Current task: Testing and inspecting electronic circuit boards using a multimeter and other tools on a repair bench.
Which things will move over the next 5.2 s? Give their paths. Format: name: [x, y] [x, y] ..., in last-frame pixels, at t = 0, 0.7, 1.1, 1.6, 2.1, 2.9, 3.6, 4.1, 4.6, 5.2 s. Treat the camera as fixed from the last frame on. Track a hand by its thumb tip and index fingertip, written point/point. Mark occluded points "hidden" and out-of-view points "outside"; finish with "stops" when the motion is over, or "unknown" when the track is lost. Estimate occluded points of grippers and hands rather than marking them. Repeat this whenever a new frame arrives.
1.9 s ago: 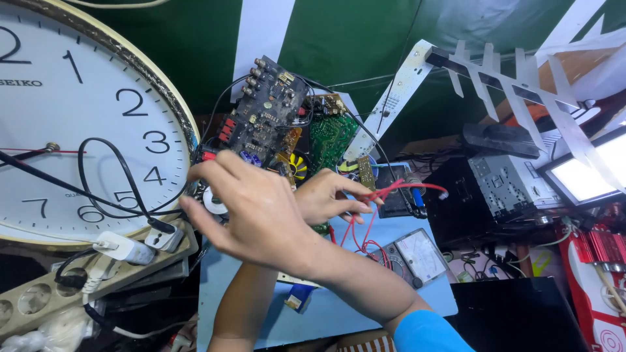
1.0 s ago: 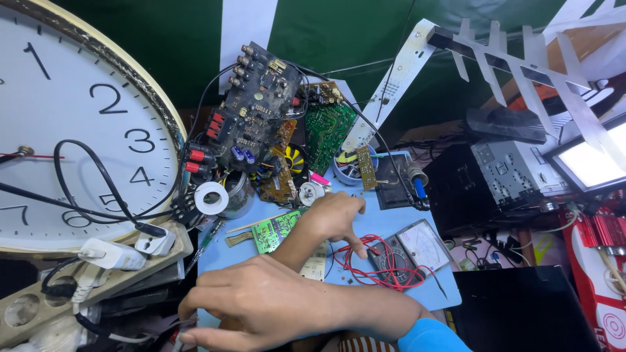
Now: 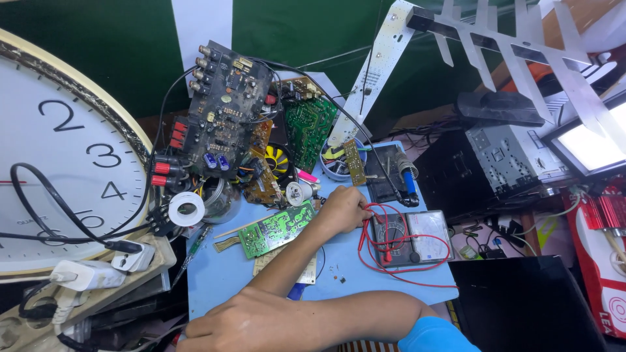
blue soldering iron: [408, 179] [408, 179] [408, 179] [408, 176] [385, 192] [379, 190] [325, 145] [338, 142] [338, 145] [334, 137]
left hand: [371, 214]/[363, 222] [370, 219]/[363, 221] [378, 214]/[374, 196] [424, 218]/[437, 184] [416, 197]/[431, 188] [419, 204]/[430, 189] [331, 156]/[327, 138] [349, 164]/[341, 143] [347, 149]/[343, 137] [338, 140]/[336, 130]
right hand: outside/[200, 348] [206, 343]/[180, 337] outside/[197, 342] outside/[214, 345] [219, 349]/[212, 339] [214, 351]/[211, 339] [321, 204]/[322, 208] [336, 143]/[340, 142] [345, 128]/[346, 130] [336, 125]/[333, 138]

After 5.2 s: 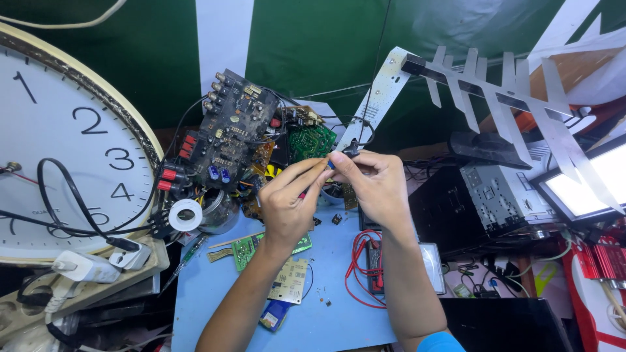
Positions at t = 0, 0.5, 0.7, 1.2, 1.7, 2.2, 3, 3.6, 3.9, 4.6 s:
blue soldering iron: [331, 165] [330, 165] [330, 163] [325, 159] [326, 160] [326, 159] [313, 167] stops
left hand: [330, 168]/[328, 160] [332, 169]/[328, 161] [329, 164]/[327, 156] [324, 160]/[322, 154] [325, 162]/[323, 156] [325, 163]/[321, 157] [316, 174]/[305, 150] [315, 169]/[314, 155] [316, 168]/[311, 156] [296, 183]/[297, 179]
right hand: [329, 155]/[326, 166] [332, 157]/[330, 163] [328, 154]/[325, 160] [326, 149]/[324, 154] [326, 149]/[325, 155] [327, 148]/[324, 152] [295, 200]/[300, 186] [294, 201]/[302, 199] [295, 197]/[304, 199] [300, 186]/[305, 186]

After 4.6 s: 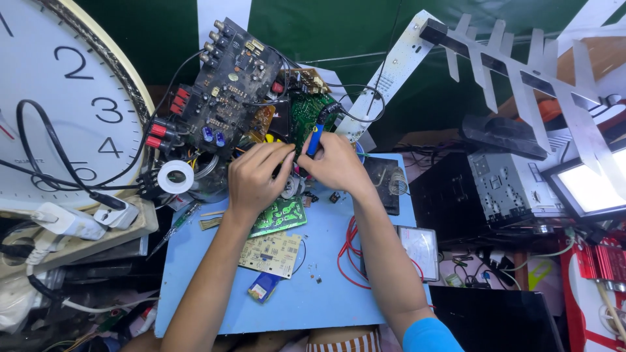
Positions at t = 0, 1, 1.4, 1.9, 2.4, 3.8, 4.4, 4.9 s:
blue soldering iron: [313, 143] [303, 142] [299, 143] [304, 140] [314, 135] [329, 120] [318, 120] [312, 120]
small green circuit board: [274, 216] [273, 215] [272, 217] [275, 214] [278, 216] [272, 186] [266, 184] [264, 185]
left hand: [294, 152]/[295, 148] [289, 210]/[279, 196] [280, 240]/[269, 205] [279, 230]/[269, 204] [278, 232]/[268, 212] [278, 199]/[260, 179] [273, 195]/[253, 180] [271, 198]/[247, 179]
right hand: [298, 157]/[304, 157] [295, 162]/[295, 152] [291, 164]/[292, 156] [296, 158]/[295, 150] [303, 150]/[303, 142] [311, 116]/[318, 115] [307, 113]/[302, 122] [291, 133]/[300, 116]

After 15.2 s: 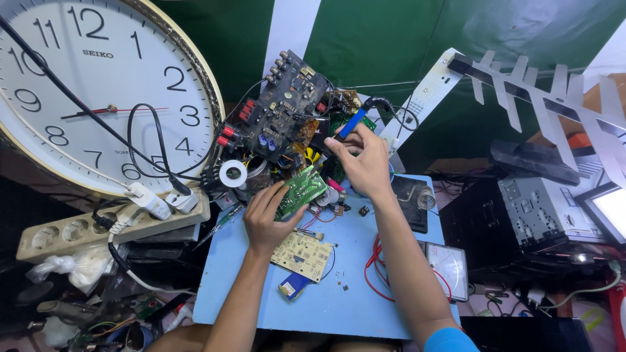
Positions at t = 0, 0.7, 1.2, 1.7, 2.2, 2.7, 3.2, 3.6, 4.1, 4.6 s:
right hand: [328, 141]/[337, 134] [328, 146]/[336, 140] [329, 137]/[339, 133] [326, 142]/[335, 135] [332, 140]/[341, 135] [326, 144]/[337, 139] [324, 144]/[332, 136] [324, 150]/[323, 138] [331, 144]/[340, 137] [330, 142]/[338, 138]

